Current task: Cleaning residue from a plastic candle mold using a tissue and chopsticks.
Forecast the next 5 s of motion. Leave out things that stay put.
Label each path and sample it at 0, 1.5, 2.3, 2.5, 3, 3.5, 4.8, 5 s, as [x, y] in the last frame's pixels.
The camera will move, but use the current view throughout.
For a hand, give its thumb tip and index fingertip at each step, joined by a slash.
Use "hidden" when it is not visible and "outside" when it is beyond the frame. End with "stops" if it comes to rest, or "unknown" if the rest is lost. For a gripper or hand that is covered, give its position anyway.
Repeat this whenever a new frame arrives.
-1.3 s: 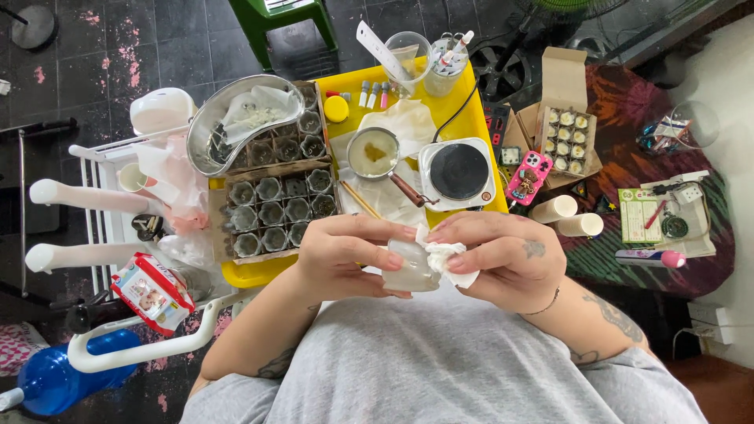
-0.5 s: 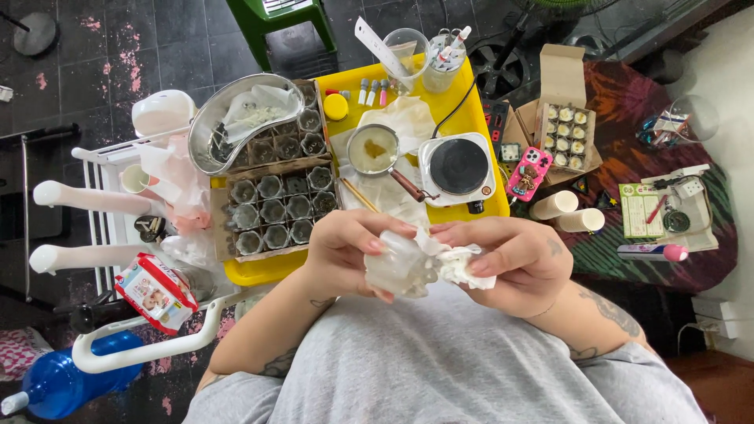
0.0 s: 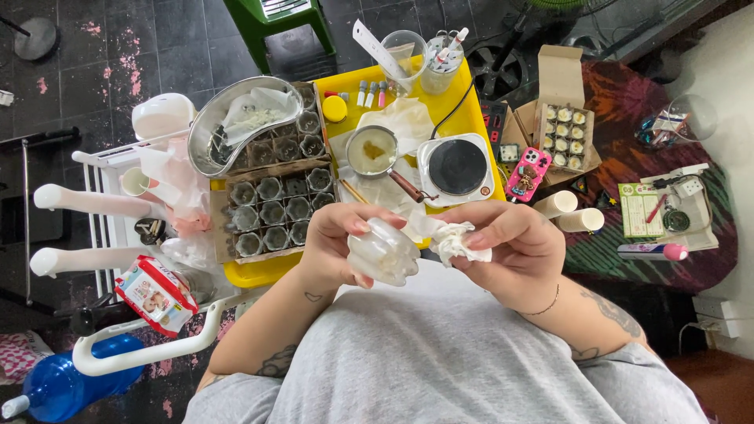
clear fluted candle mold: [383, 252] [408, 247] [389, 250] [383, 243] [388, 238] [399, 230] [473, 156] [471, 157]
crumpled white tissue: [454, 241] [448, 229] [457, 201] [467, 229] [468, 249] [428, 283] [581, 236] [575, 235]
left hand: [365, 289]/[363, 234] [401, 283]/[388, 243] [371, 289]/[372, 233] [364, 281]/[364, 223] [367, 273]/[367, 217] [389, 267]/[381, 215] [467, 174]/[471, 131] [466, 175]/[471, 126]
right hand: [457, 259]/[477, 241] [441, 250]/[463, 240] [473, 206]/[471, 187] [472, 236]/[480, 217] [460, 263]/[483, 247] [439, 287]/[436, 291] [591, 231]/[598, 222] [585, 229]/[591, 221]

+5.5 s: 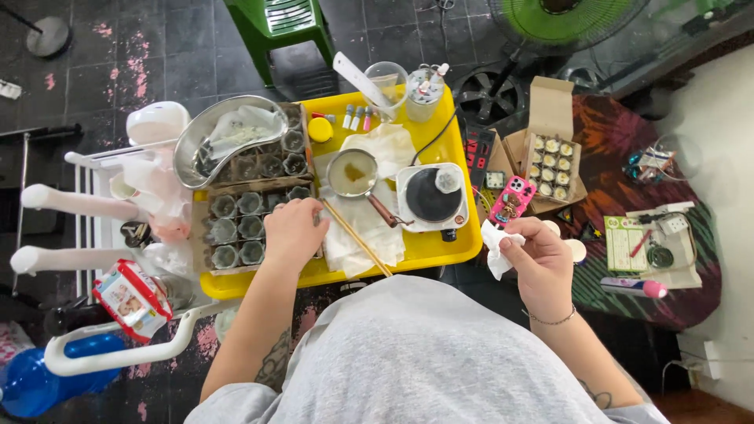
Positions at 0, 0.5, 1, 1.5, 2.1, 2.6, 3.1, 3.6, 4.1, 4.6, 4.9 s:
clear fluted candle mold: hidden hidden hidden hidden [305, 212] [348, 209] [360, 226] [348, 240] [362, 245] [374, 248] [370, 233]
crumpled white tissue: [498, 249] [447, 244] [453, 249] [456, 252] [417, 229] [383, 200] [392, 212] [398, 218] [406, 241] [416, 217] [412, 238]
left hand: [328, 222]/[319, 210] [280, 237]/[260, 223] [294, 229]/[268, 219] [293, 228]/[269, 212] [302, 222]/[309, 203] [344, 227]/[344, 192] [354, 241]/[359, 205] [328, 250]/[346, 212] [347, 266]/[351, 222] [370, 276]/[373, 234] [368, 260]/[369, 225]
right hand: [505, 242]/[510, 232] [452, 238]/[452, 228] [458, 244]/[460, 234] [461, 248]/[462, 238] [431, 231]/[431, 220] [391, 218]/[393, 189] [388, 216]/[387, 207] [413, 214]/[409, 192] [395, 242]/[398, 230] [426, 208]/[419, 196] [408, 242]/[403, 212]

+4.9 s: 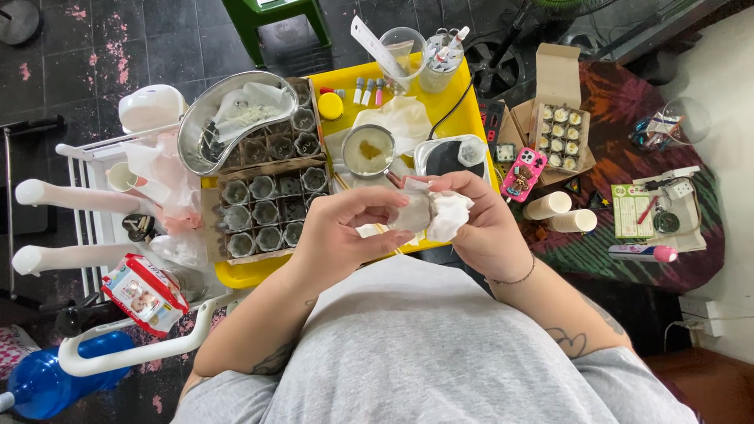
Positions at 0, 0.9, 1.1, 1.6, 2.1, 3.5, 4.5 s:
clear fluted candle mold: [411, 210] [413, 197] [406, 192] [466, 183] [482, 190] [480, 193] [429, 205]
crumpled white tissue: [448, 216] [438, 211] [440, 202] [489, 198] [503, 204] [502, 208] [459, 211]
left hand: [405, 239]/[406, 203] [404, 231]/[402, 222] [412, 223]/[417, 163] [314, 157]/[369, 154] [367, 202]/[352, 165] [298, 174]/[342, 163] [402, 218]/[371, 154]
right hand: [444, 219]/[437, 189] [432, 227]/[433, 184] [442, 215]/[440, 179] [492, 180]/[463, 158] [512, 196]/[482, 173] [507, 200]/[477, 177] [457, 213]/[452, 188]

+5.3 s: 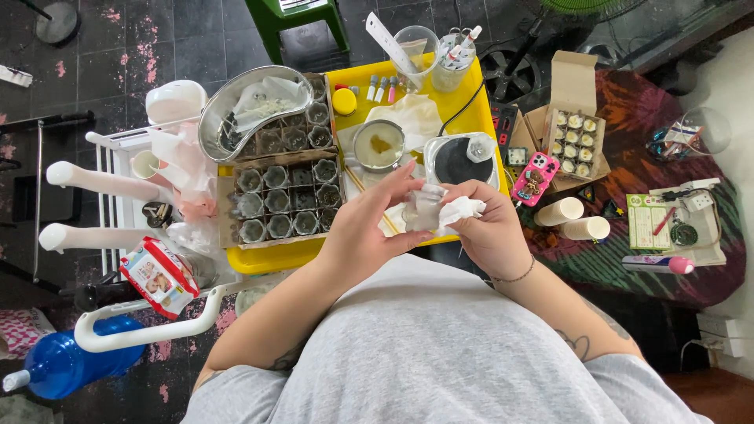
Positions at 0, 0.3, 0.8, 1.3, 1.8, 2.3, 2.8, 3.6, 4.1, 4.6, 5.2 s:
clear fluted candle mold: [424, 208] [420, 211] [412, 212] [418, 207] [412, 204] [407, 200] [411, 201] [418, 221] [419, 227] [413, 230] [431, 227]
crumpled white tissue: [459, 212] [480, 193] [452, 204] [451, 202] [445, 208] [461, 217] [446, 218] [463, 226] [469, 233] [484, 219] [472, 214]
left hand: [428, 239]/[413, 162] [417, 237]/[414, 177] [399, 231]/[410, 183] [411, 234]/[409, 184] [400, 218]/[406, 179] [383, 205]/[405, 173] [393, 206]/[410, 175] [403, 225]/[420, 198] [399, 232]/[417, 203] [387, 225]/[414, 203] [414, 246]/[424, 204]
right hand: [449, 217]/[450, 201] [488, 191]/[477, 182] [460, 201]/[463, 189] [450, 210]/[443, 186] [443, 224]/[439, 192] [462, 216]/[474, 200] [441, 209]/[460, 207] [455, 234]/[461, 216] [463, 232]/[472, 214] [482, 215]/[482, 198] [462, 216]/[454, 200]

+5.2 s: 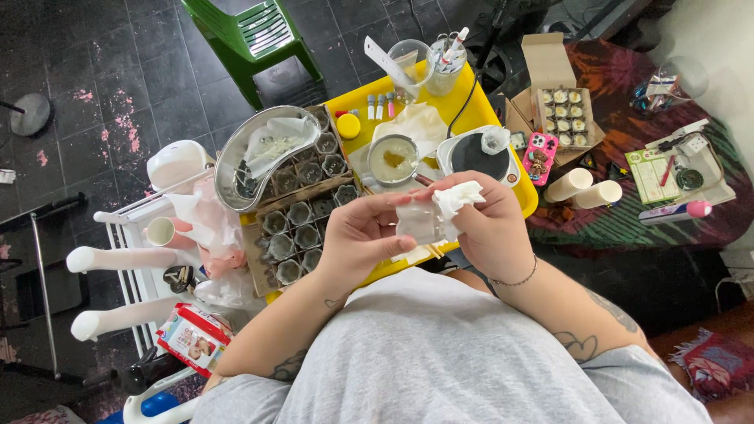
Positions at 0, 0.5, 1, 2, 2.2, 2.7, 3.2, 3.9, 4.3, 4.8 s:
clear fluted candle mold: [419, 221] [412, 221] [411, 229] [408, 225] [409, 231] [396, 226] [388, 221] [398, 216] [396, 224] [389, 212]
crumpled white tissue: [457, 200] [476, 195] [463, 223] [440, 216] [438, 221] [423, 216] [409, 213] [411, 218] [444, 170] [420, 209]
left hand: [408, 244]/[408, 201] [383, 222]/[405, 194] [380, 227]/[405, 197] [388, 233]/[401, 198] [390, 238]/[403, 203] [377, 238]/[386, 201] [375, 238]/[377, 198] [395, 242]/[390, 200] [380, 247]/[381, 201] [377, 237]/[369, 195]
right hand: [448, 204]/[436, 191] [479, 183]/[461, 143] [440, 227]/[419, 206] [449, 224]/[433, 193] [450, 229]/[434, 205] [439, 210]/[440, 189] [425, 213]/[412, 197] [422, 216]/[418, 204] [455, 154]/[453, 147] [424, 209]/[425, 201]

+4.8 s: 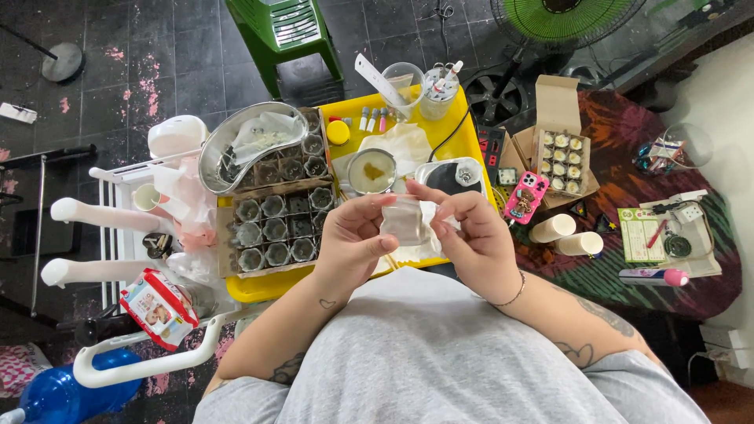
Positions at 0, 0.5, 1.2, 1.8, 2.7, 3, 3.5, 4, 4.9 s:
clear fluted candle mold: [404, 221] [403, 219] [407, 213] [405, 223] [414, 213] [432, 201] [444, 182] [447, 183] [452, 180]
crumpled white tissue: [436, 224] [436, 225] [442, 217] [465, 214] [445, 236] [529, 246] [552, 288] [545, 279] hidden
left hand: [388, 243]/[388, 202] [383, 233]/[390, 194] [409, 246]/[389, 209] [391, 253]/[387, 208] [402, 241]/[394, 198] [429, 223]/[428, 184] [442, 201]/[446, 145] [450, 202]/[448, 145] [412, 212]/[392, 165]
right hand: [438, 225]/[442, 218] [434, 249]/[447, 236] [438, 234]/[441, 213] [462, 197]/[459, 192] [448, 224]/[448, 212] [534, 231]/[532, 227] [562, 269]/[554, 265] [552, 250]/[542, 255] [488, 201]/[509, 204]

